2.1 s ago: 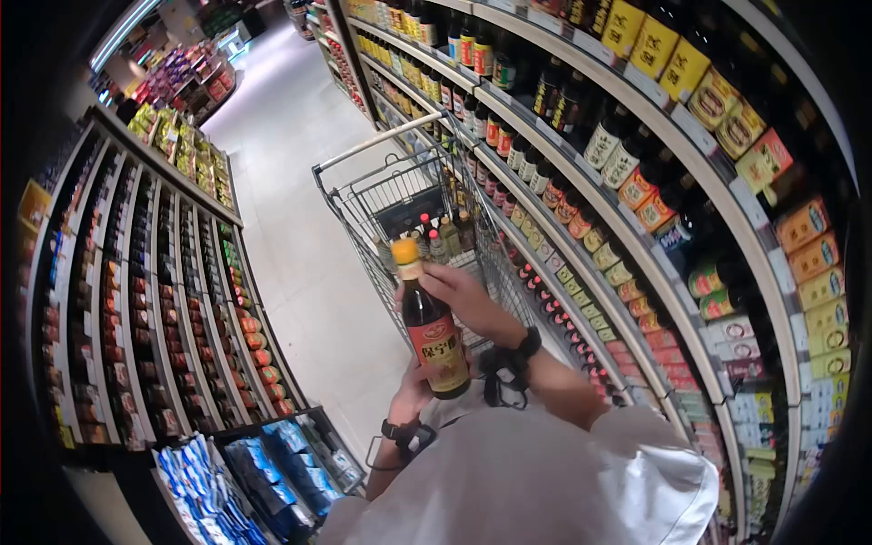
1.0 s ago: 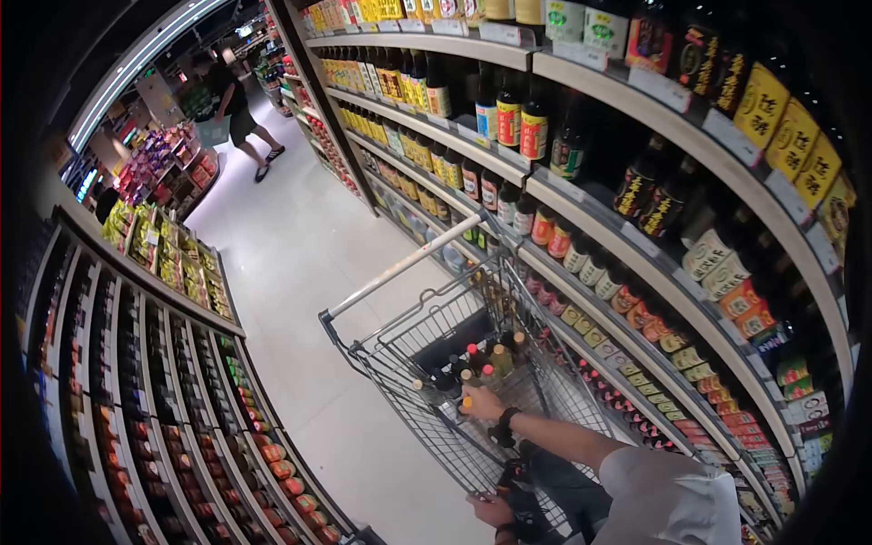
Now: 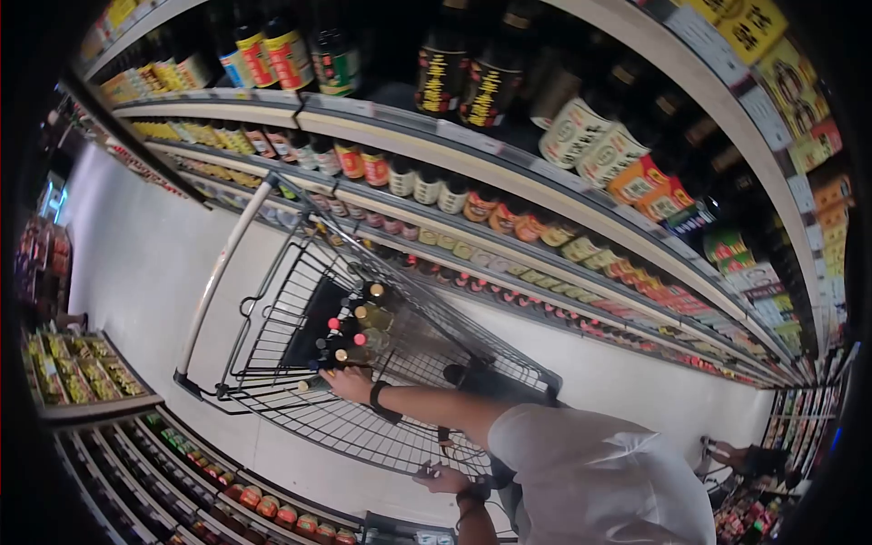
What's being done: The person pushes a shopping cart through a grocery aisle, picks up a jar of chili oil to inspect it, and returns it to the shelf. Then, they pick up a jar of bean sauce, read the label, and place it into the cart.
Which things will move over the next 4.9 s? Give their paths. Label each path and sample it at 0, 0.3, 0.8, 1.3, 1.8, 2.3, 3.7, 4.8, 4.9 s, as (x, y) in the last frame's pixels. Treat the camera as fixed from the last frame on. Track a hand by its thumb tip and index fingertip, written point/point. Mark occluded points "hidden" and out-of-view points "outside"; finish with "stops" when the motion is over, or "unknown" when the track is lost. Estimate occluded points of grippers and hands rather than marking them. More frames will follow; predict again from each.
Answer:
metal shopping cart: (368, 347) (387, 362) (423, 380) (429, 389) (421, 383) (405, 381) (388, 364) (322, 336) (312, 331)
dark vinegar bottle with yellow cap: (349, 377) (365, 389) stops
left hand: (434, 468)/(426, 466) (439, 470)/(428, 468) (428, 465)/(420, 465) (434, 475)/(425, 470) (430, 474)/(421, 469) (416, 471)/(406, 466) (388, 462)/(377, 455) (345, 445)/(332, 437) (339, 442)/(328, 435)
right hand: (331, 387)/(321, 368) (472, 362)/(471, 357) (536, 380)/(541, 366) (533, 388)/(538, 373) (535, 383)/(540, 376) (523, 380)/(527, 376) (496, 367)/(500, 363) (445, 348)/(449, 340) (440, 344)/(443, 333)

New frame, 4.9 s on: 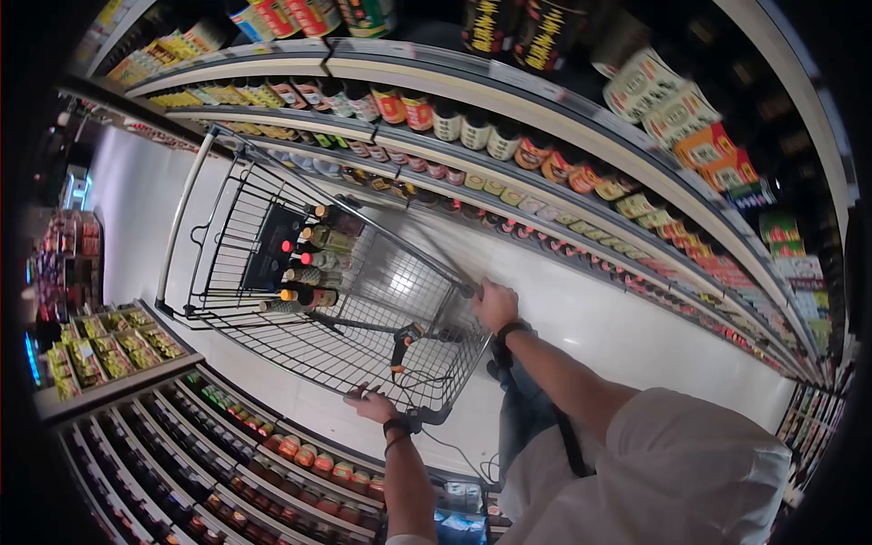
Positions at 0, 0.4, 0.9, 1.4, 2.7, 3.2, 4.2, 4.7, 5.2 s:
metal shopping cart: (341, 283) (313, 275) (290, 271) (276, 271) (318, 290) (332, 294) (384, 311) (395, 314) (378, 299)
left hand: (368, 398)/(357, 390) (345, 391)/(334, 384) (321, 385)/(310, 377) (308, 378)/(301, 372) (419, 372)/(392, 344) (417, 378)/(395, 348) (465, 398)/(462, 374) (471, 390)/(466, 378) (473, 393)/(461, 385)
right hand: (477, 297)/(481, 284) (449, 291)/(456, 283) (423, 287)/(430, 279) (405, 279)/(412, 274) (507, 266)/(509, 249) (636, 197)/(640, 192) (653, 279)/(672, 252) (644, 275)/(671, 245) (632, 299)/(648, 271)

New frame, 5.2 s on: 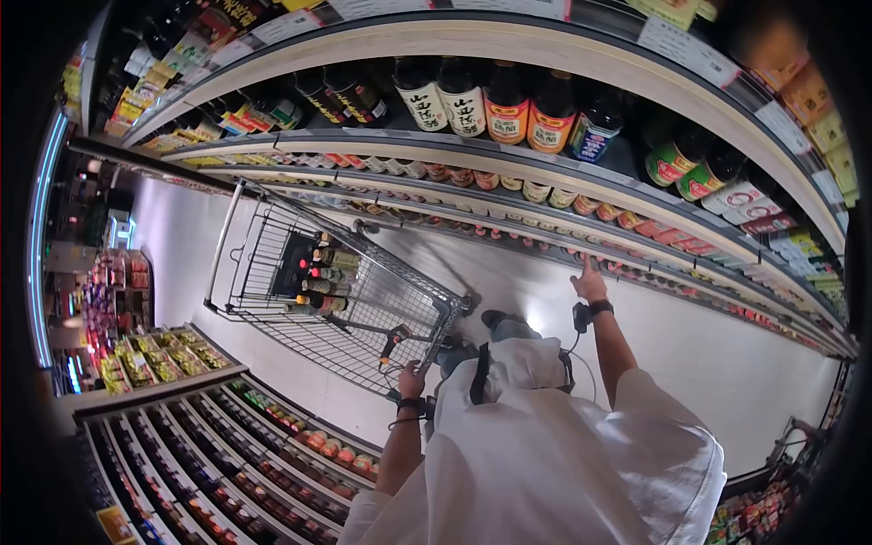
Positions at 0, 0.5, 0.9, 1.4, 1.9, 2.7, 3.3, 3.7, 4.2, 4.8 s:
metal shopping cart: (347, 293) (346, 295) (346, 309) (363, 317) (389, 312) (460, 343) (520, 369) (570, 382) (595, 413) (618, 450)
left hand: (426, 367)/(419, 361) (429, 385)/(417, 368) (440, 394)/(420, 374) (450, 399)/(426, 380) (468, 397)/(465, 383) (549, 395)/(527, 378) (594, 403)/(578, 386) (623, 417)/(607, 404) (652, 434)/(634, 428) (687, 441)/(671, 441)
right hand: (569, 279)/(588, 250) (535, 297)/(539, 287) (582, 342)/(579, 341) (630, 376)/(630, 369) (647, 334)/(644, 331) (679, 351)/(675, 350) (701, 365)/(698, 363) (713, 370)/(710, 366) (739, 383)/(734, 382) (754, 384)/(752, 381)

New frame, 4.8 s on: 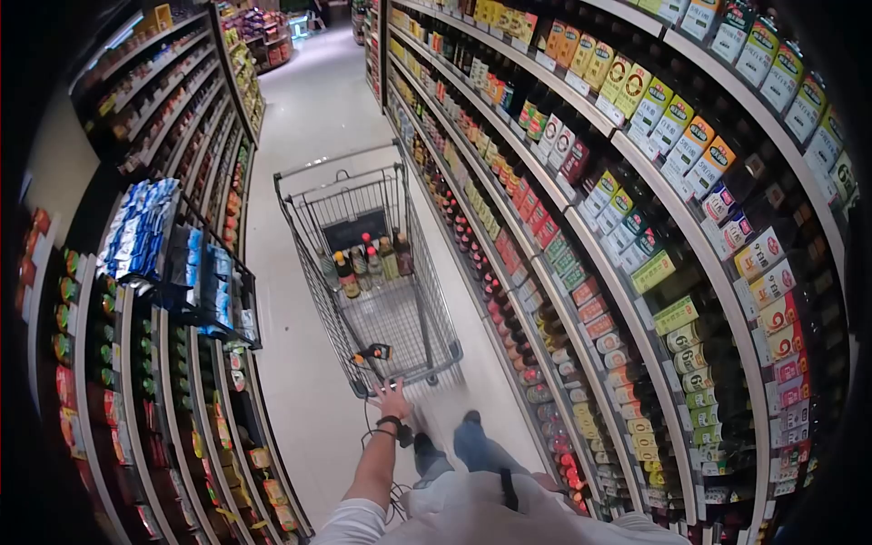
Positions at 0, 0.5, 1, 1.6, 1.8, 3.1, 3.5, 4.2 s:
metal shopping cart: (371, 279) (383, 319) (411, 375) (438, 454) (450, 474) outside outside outside
left hand: (412, 407)/(401, 380) (429, 438)/(419, 422) (476, 473)/(455, 469) (503, 523)/(482, 519) (509, 539)/(487, 537) outside outside outside
right hand: (528, 470)/(527, 471) (556, 467)/(554, 467) (579, 489)/(577, 490) (597, 532)/(595, 532) (602, 543)/(600, 544) outside outside outside

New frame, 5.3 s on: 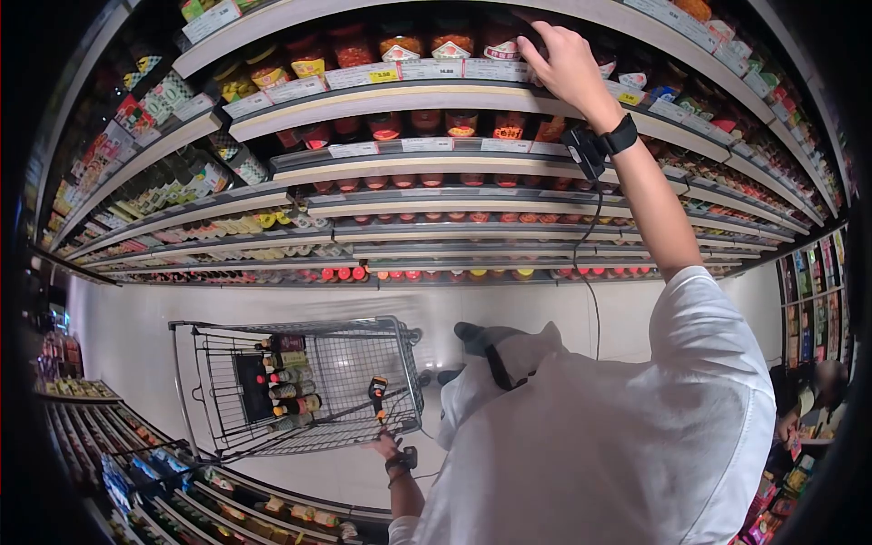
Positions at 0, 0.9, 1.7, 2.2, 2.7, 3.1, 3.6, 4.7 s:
metal shopping cart: (307, 384) (302, 360) (299, 340) (300, 331) stops
left hand: (382, 426)/(363, 440) (372, 408)/(348, 426) (368, 389)/(344, 399) (366, 384)/(344, 396) (368, 384)/(349, 388) (375, 381)/(367, 384) stops
right hand: (520, 40)/(529, 28) (524, 67)/(527, 25) (542, 218)/(537, 214) (544, 196)/(554, 202) (526, 195)/(528, 193) (508, 202)/(509, 199) (517, 212)/(519, 210) (443, 205)/(453, 184)

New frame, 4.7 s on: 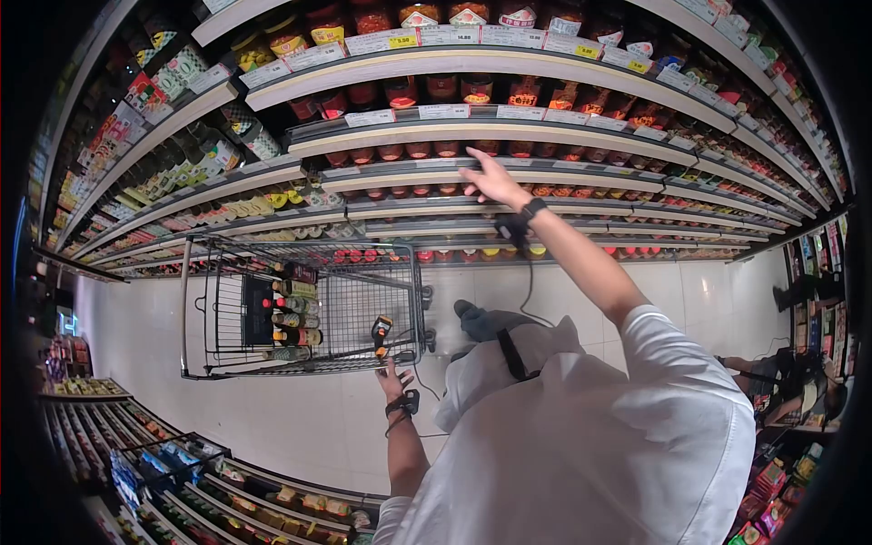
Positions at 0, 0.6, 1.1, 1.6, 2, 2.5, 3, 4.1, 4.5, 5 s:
chili oil jar with red lid: (486, 149) (459, 150) (465, 151) (450, 178) (428, 242) (412, 217) (399, 196) (395, 190) (390, 181) (388, 177)
left hand: (389, 359)/(385, 363) (444, 425)/(444, 423) (408, 413)/(405, 411) (394, 335)/(386, 327) (461, 283)/(387, 220) (459, 263)/(363, 204) (448, 235)/(354, 211) (443, 232)/(350, 193) stops
right hand: (460, 171)/(469, 152) (443, 146)/(449, 161) (447, 144)/(457, 140) (452, 187)/(449, 182) (433, 255)/(437, 233) (454, 257)/(411, 157) (443, 222)/(398, 139) (433, 217)/(381, 149) (420, 222)/(373, 137) (422, 221)/(372, 131)

